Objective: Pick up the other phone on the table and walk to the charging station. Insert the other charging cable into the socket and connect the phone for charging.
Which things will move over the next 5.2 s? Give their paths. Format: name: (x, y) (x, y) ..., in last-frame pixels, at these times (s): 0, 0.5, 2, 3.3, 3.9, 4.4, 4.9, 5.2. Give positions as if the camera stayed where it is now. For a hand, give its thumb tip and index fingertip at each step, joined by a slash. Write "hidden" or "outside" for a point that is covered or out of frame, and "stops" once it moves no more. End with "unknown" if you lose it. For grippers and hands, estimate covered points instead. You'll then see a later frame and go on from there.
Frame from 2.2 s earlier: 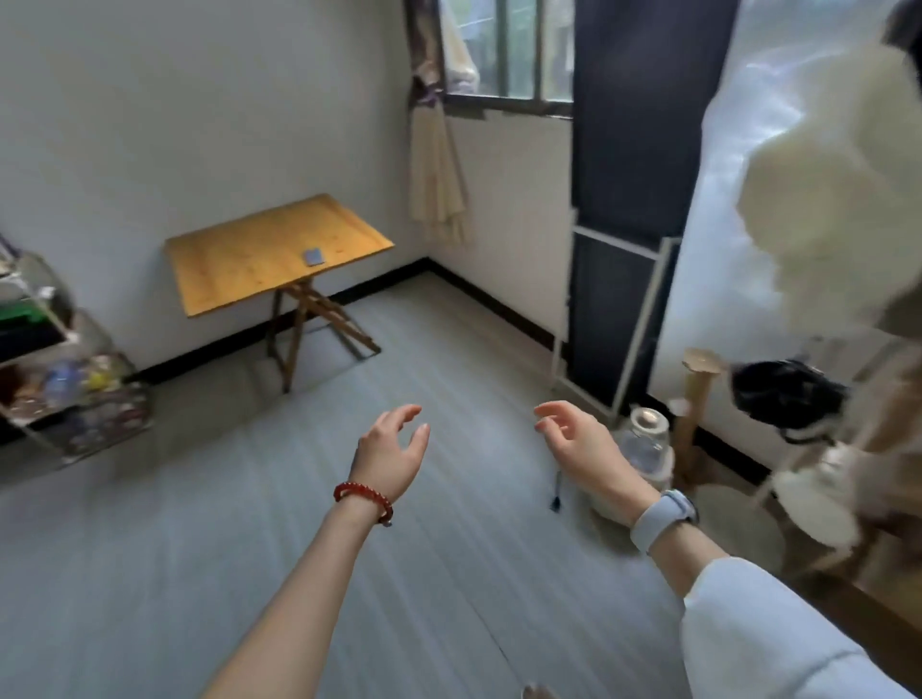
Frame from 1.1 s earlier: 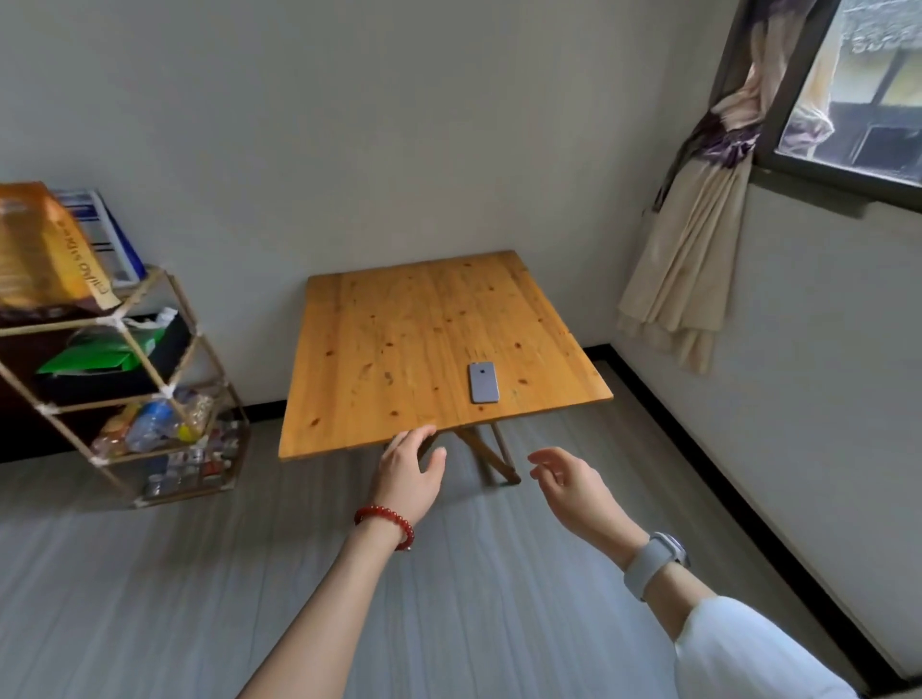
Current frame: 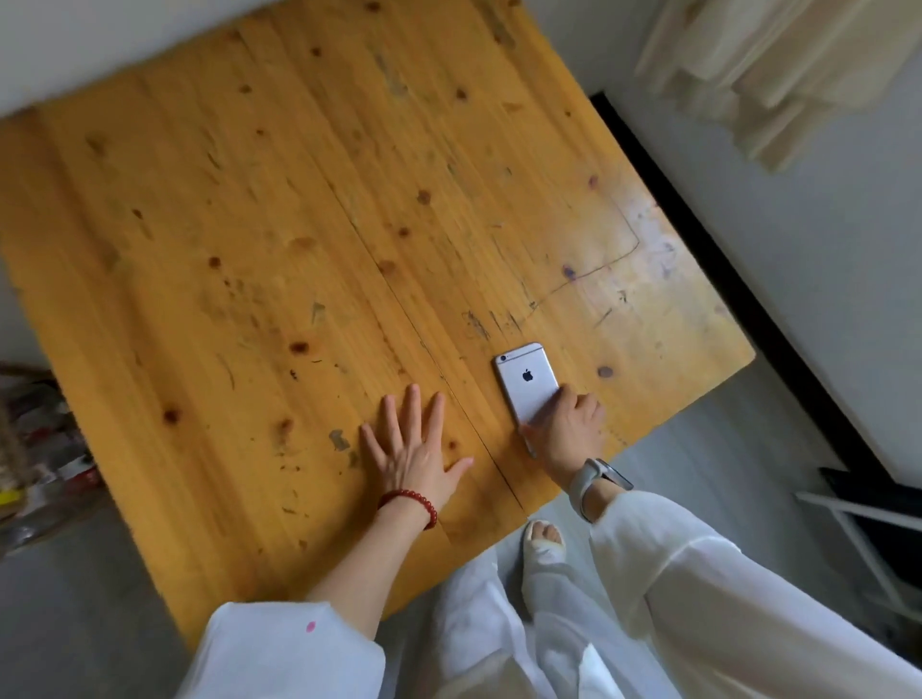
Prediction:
silver iPhone: (530, 389) (583, 442) hidden outside outside outside stops
left hand: (470, 453)/(435, 386) (488, 433)/(458, 392) unknown
right hand: (523, 430)/(564, 398) (599, 461)/(603, 451) unknown

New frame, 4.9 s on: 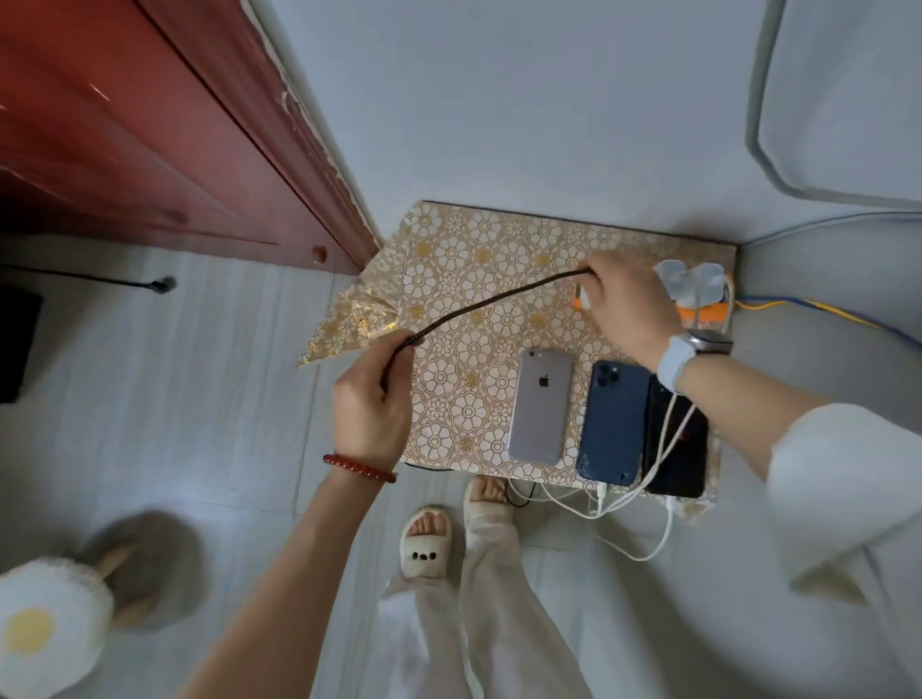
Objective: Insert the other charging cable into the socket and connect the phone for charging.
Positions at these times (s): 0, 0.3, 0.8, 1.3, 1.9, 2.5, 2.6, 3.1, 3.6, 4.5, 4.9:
black charging cable with white plug: (418, 336) (487, 299) (475, 289) (461, 285) (437, 270) (434, 305) (429, 336) (393, 432) (446, 356) (311, 358) (388, 405)
left hand: (406, 349)/(416, 333) (478, 306)/(484, 289) (486, 288)/(490, 273) (483, 276)/(486, 263) (474, 254)/(473, 242) (476, 289)/(480, 299) (471, 325)/(466, 343) (412, 474)/(410, 480) (399, 443)/(410, 405) (205, 487)/(238, 490) (271, 535)/(305, 553)
right hand: (582, 267)/(583, 275) (653, 254)/(638, 249) (663, 249)/(651, 246) (653, 261)/(650, 252) (633, 274)/(634, 272) (642, 277)/(637, 272) (641, 287)/(638, 265) (590, 504)/(575, 467) (512, 585)/(497, 605) (534, 636)/(526, 640) (481, 630)/(475, 653)

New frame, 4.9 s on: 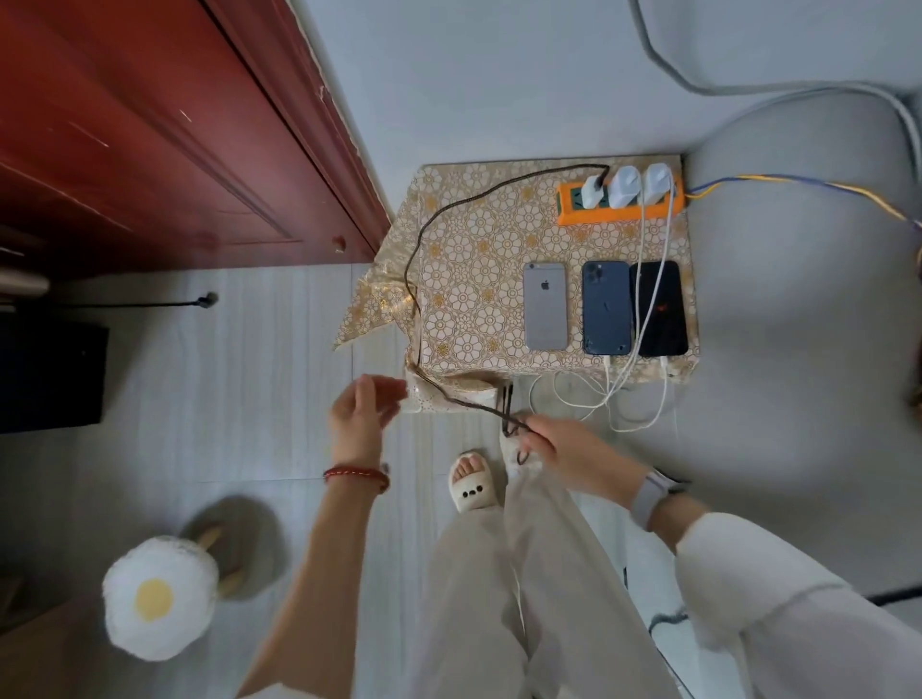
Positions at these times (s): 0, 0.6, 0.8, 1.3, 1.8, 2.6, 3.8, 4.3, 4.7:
black charging cable with white plug: (418, 369) (314, 387) (351, 392) (351, 398) (416, 398) (392, 370) (403, 374) (409, 367) (431, 390)
left hand: (371, 379)/(397, 382) (283, 401)/(292, 379) (368, 407)/(337, 351) (326, 413)/(340, 404) (393, 410)/(410, 401) (464, 418)/(458, 374) (476, 370)/(469, 343) (461, 373)/(473, 349) (489, 449)/(468, 432)
right hand: (526, 433)/(526, 452) (551, 416)/(555, 436) (518, 405)/(515, 422) (502, 437)/(502, 435) (495, 421)/(499, 431) (485, 413)/(491, 418) (495, 392)/(482, 389) (509, 389)/(513, 391) (532, 451)/(539, 452)

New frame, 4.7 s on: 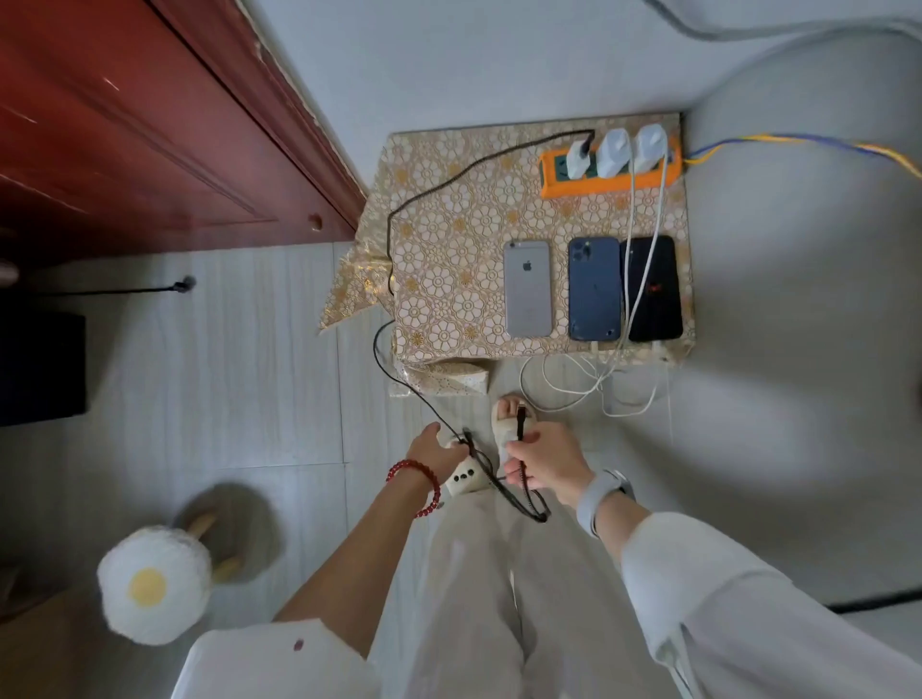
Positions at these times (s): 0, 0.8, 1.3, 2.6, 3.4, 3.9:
black charging cable with white plug: (403, 383) (419, 198) stops
left hand: (464, 447)/(444, 428) (507, 314)/(510, 302) (520, 301)/(520, 300) (525, 308)/(524, 299) (526, 313)/(512, 293) (527, 310)/(515, 274)
right hand: (509, 450)/(515, 453) (550, 307)/(549, 315) (573, 324)/(553, 324) (551, 339)/(541, 356) (569, 343)/(568, 311) (565, 317)/(562, 294)

